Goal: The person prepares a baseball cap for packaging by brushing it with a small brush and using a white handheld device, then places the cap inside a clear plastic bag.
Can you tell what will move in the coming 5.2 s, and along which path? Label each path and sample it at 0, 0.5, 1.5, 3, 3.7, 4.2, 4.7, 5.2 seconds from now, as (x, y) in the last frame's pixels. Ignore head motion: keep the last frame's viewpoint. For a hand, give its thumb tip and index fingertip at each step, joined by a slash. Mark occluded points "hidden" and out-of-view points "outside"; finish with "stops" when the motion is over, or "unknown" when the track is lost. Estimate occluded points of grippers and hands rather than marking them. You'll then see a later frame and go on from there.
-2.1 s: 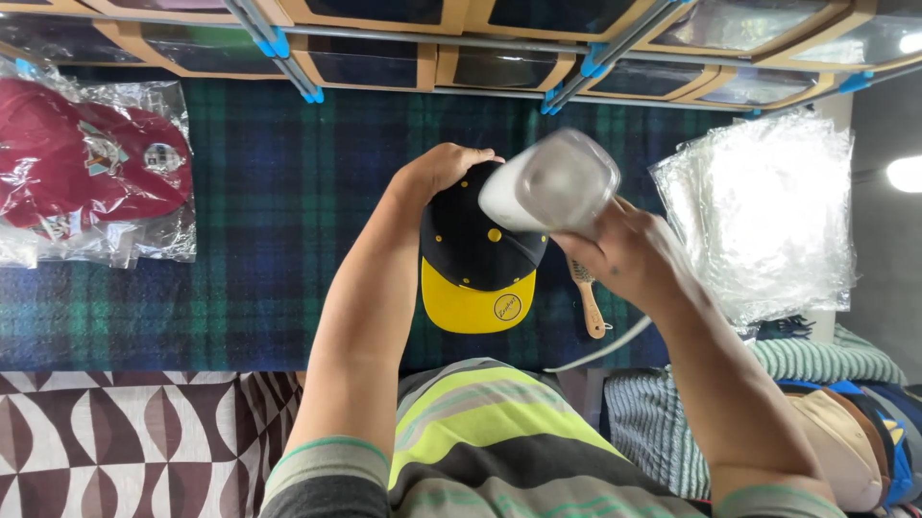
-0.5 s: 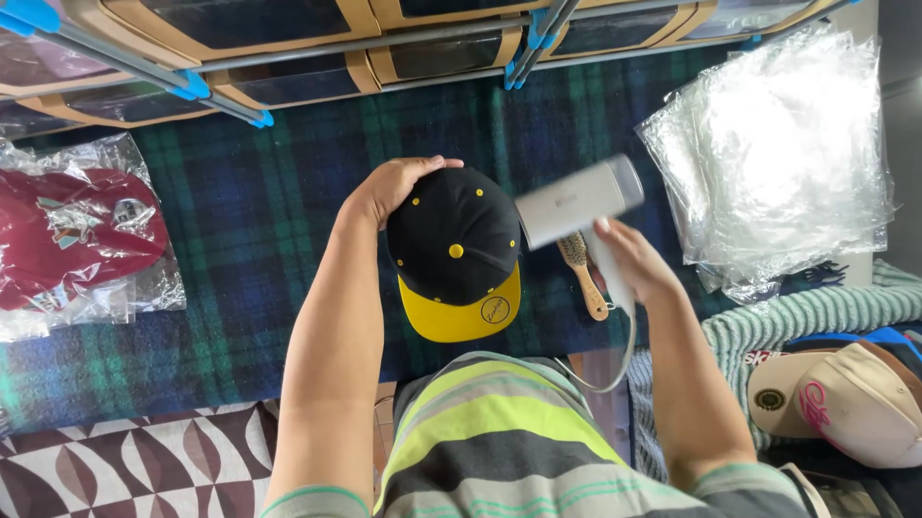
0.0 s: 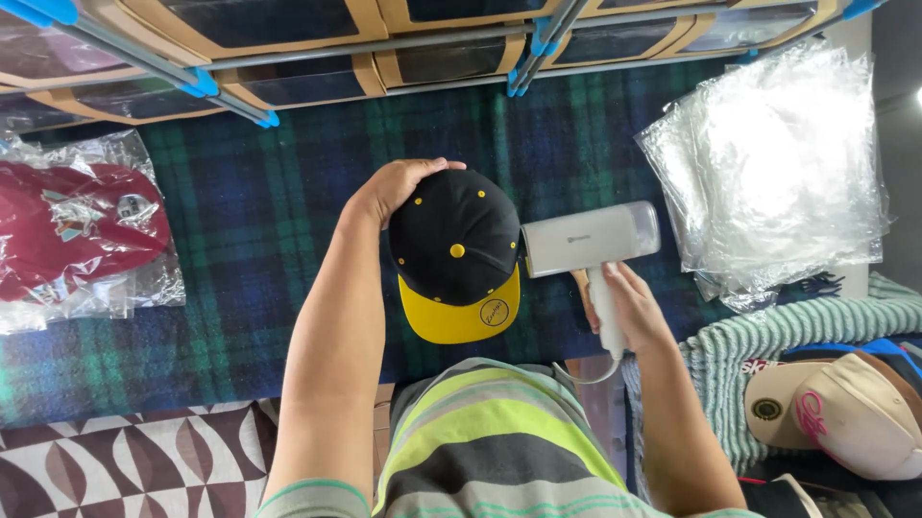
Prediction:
white handheld steamer: (591, 239) (556, 154) (527, 226) (565, 282) (536, 313) (522, 343) (551, 334) (557, 317)
left hand: (442, 161)/(454, 160) (443, 159)/(453, 162) (453, 169)/(457, 167) (408, 209)/(408, 183) (417, 305)/(423, 298) stops
right hand: (601, 263)/(583, 264) (579, 168)/(576, 193) (523, 285)/(558, 265) (557, 323)/(566, 313) (527, 356)/(553, 355) (507, 384)/(531, 384) (513, 366)/(524, 351) (532, 343)/(518, 344)

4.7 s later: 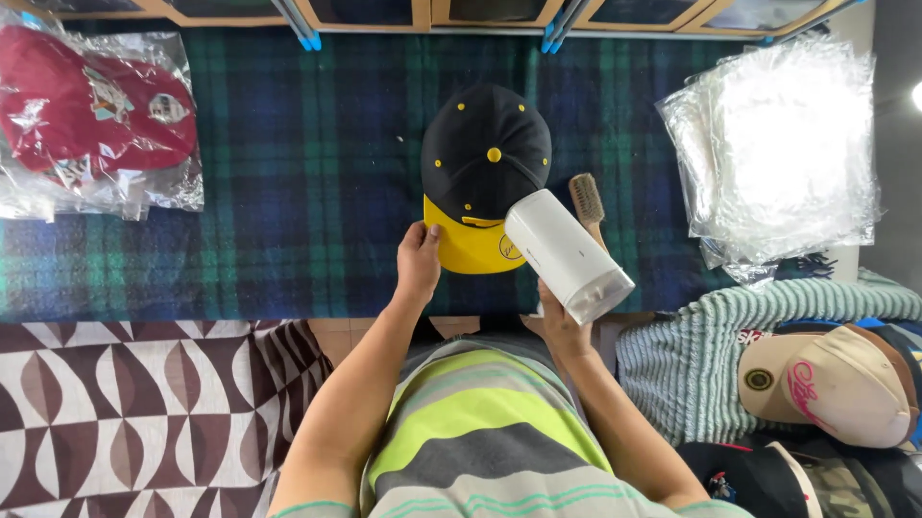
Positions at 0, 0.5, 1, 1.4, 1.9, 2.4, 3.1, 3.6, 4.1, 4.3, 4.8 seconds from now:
white handheld steamer: (569, 256) (574, 247) (561, 201) (468, 228) (456, 258) (486, 233) (407, 245) (417, 253) (365, 190) (410, 258) (475, 197)
left hand: (439, 223)/(444, 221) (441, 222)/(445, 221) (443, 222)/(448, 223) (513, 303)/(490, 263) (468, 300)/(446, 265) (482, 279)/(456, 246) (439, 263)/(441, 270) (449, 269)/(454, 279) (390, 221)/(389, 223) (438, 280)/(436, 279) (473, 240)/(437, 222)
right hand: (529, 285)/(540, 274) (547, 270)/(532, 275) (540, 241)/(551, 232) (471, 290)/(495, 262) (493, 111)/(484, 84) (491, 109)/(480, 83) (492, 102)/(483, 79) stops

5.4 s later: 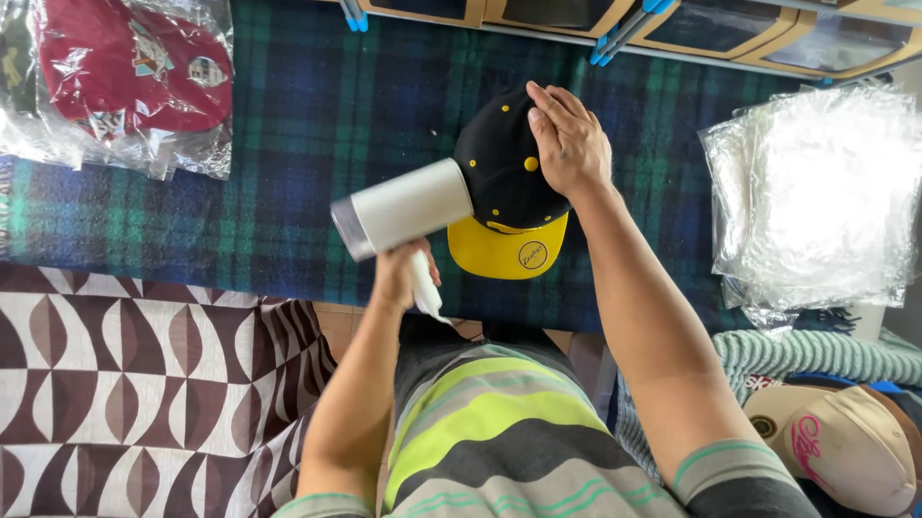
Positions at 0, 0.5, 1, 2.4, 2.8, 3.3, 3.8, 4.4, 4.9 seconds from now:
white handheld steamer: (403, 209) (380, 205) (588, 281) (639, 245) (584, 281) (473, 261) (455, 250) (586, 269) (516, 276)
left hand: (421, 249)/(428, 252) (423, 234)/(421, 239) (472, 178)/(481, 173) (511, 88)/(512, 82) (452, 240)/(462, 233) (417, 234)/(464, 234) (425, 232)/(462, 235) (450, 241)/(462, 235) (443, 237)/(460, 237)
right hand: (536, 110)/(532, 85) (491, 256)/(500, 228) (560, 323)/(569, 320) (620, 273)/(609, 291) (579, 310)/(594, 328) (481, 302)/(505, 283) (469, 286)/(488, 261) (592, 302)/(615, 316) (528, 314)/(543, 302)

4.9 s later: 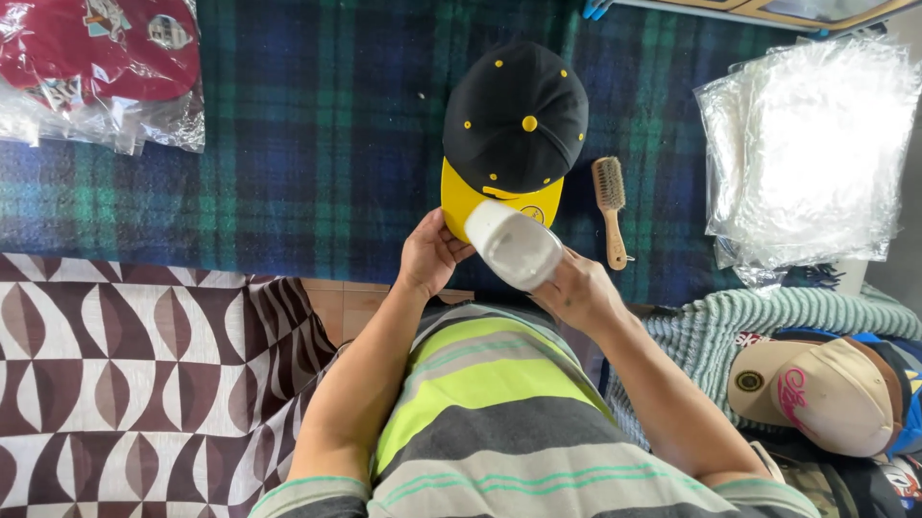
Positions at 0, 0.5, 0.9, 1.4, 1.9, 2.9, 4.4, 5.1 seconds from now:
white handheld steamer: (513, 245) (446, 217) (596, 218) (467, 222) (593, 170) outside (700, 58) outside
small wooden brush: (611, 210) (611, 210) (611, 210) (611, 210) (614, 195) (617, 185) (639, 156) (629, 66)
left hand: (435, 208)/(453, 207) (398, 204)/(439, 200) (444, 213)/(449, 197) (422, 213)/(442, 205) (419, 218)/(429, 211) (352, 90)/outside (644, 80)/(640, 49) outside
right hand: (526, 283)/(541, 270) (472, 252)/(483, 233) (597, 253)/(620, 261) (481, 261)/(498, 233) (569, 224)/(579, 213) (607, 206)/(615, 214) (620, 184)/(623, 167) (608, 143)/(609, 115)

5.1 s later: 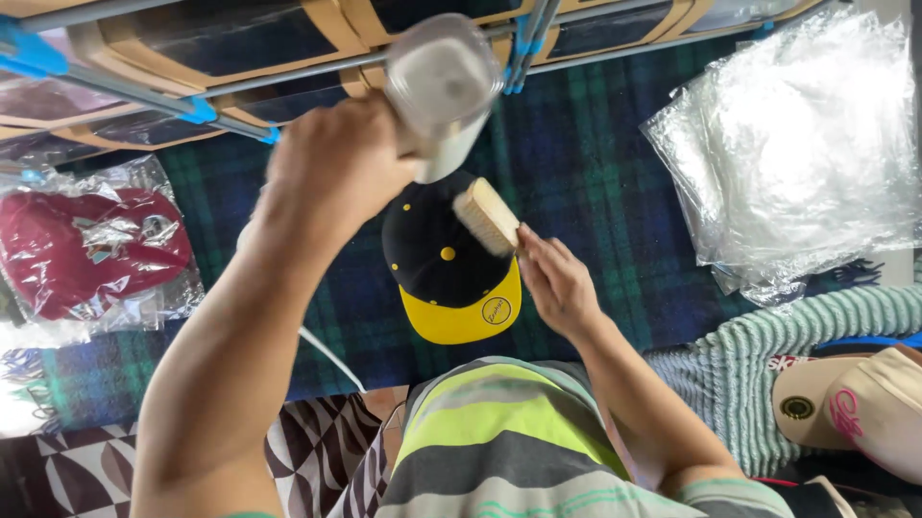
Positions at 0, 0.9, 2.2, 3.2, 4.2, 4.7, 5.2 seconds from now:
white handheld steamer: (442, 95) (582, 133) (494, 101) (456, 123) (423, 136) (300, 247) (328, 253)
small wooden brush: (497, 224) (546, 257) (569, 228) (556, 190) (546, 189) (463, 238) (438, 123)
left hand: (425, 160)/(379, 124) (549, 129)/(546, 110) (460, 130)/(449, 105) (422, 161)/(414, 148) (404, 188)/(386, 164) (302, 283)/(297, 280) (338, 304)/(318, 279)
right hand: (524, 261)/(519, 234) (564, 284)/(557, 266) (583, 254)/(582, 241) (566, 227)/(565, 205) (563, 221)/(557, 202) (484, 266)/(468, 247) (443, 142)/(448, 124)

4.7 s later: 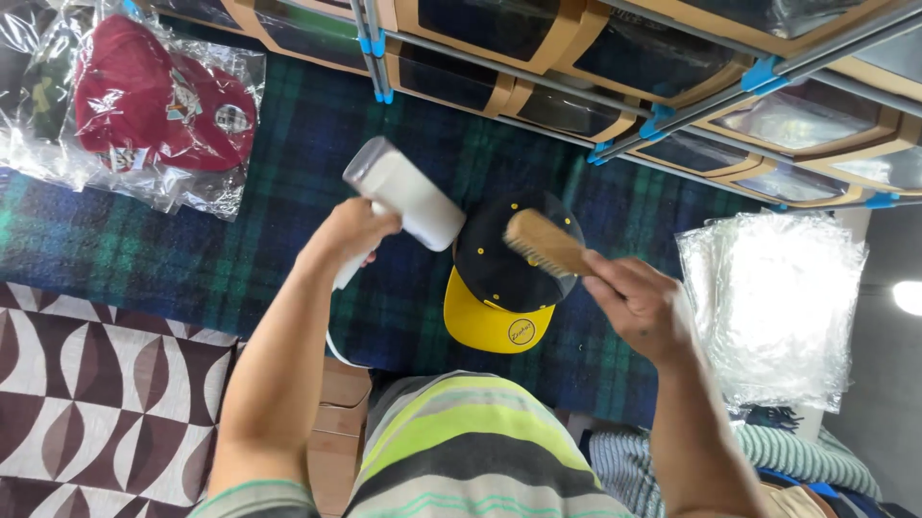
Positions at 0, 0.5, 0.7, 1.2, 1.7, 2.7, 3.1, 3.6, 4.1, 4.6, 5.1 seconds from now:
white handheld steamer: (405, 194) (482, 205) (573, 176) (423, 175) (354, 246) (401, 249) (346, 264) (436, 212) (382, 263) (350, 269) (348, 215)
small wooden brush: (556, 249) (557, 152) (613, 205) (625, 261) (487, 207) (558, 251) (477, 169) (625, 207) (549, 265) (596, 272) (622, 266)
left hand: (397, 225)/(378, 222) (473, 251)/(452, 223) (534, 216)/(517, 190) (418, 202)/(399, 206) (368, 282)/(356, 285) (408, 279)/(400, 282) (362, 289)/(357, 300) (440, 256)/(421, 256) (395, 287)/(387, 314) (375, 301)/(366, 319) (365, 242)/(357, 250)
right hand: (584, 276)/(580, 255) (568, 167)/(573, 157) (615, 216)/(622, 203) (640, 290)/(644, 279) (511, 220)/(518, 214) (581, 282)/(580, 263) (494, 168)/(499, 182) (638, 237)/(644, 222) (560, 304)/(569, 286) (595, 299)/(592, 284) (627, 282)/(620, 281)

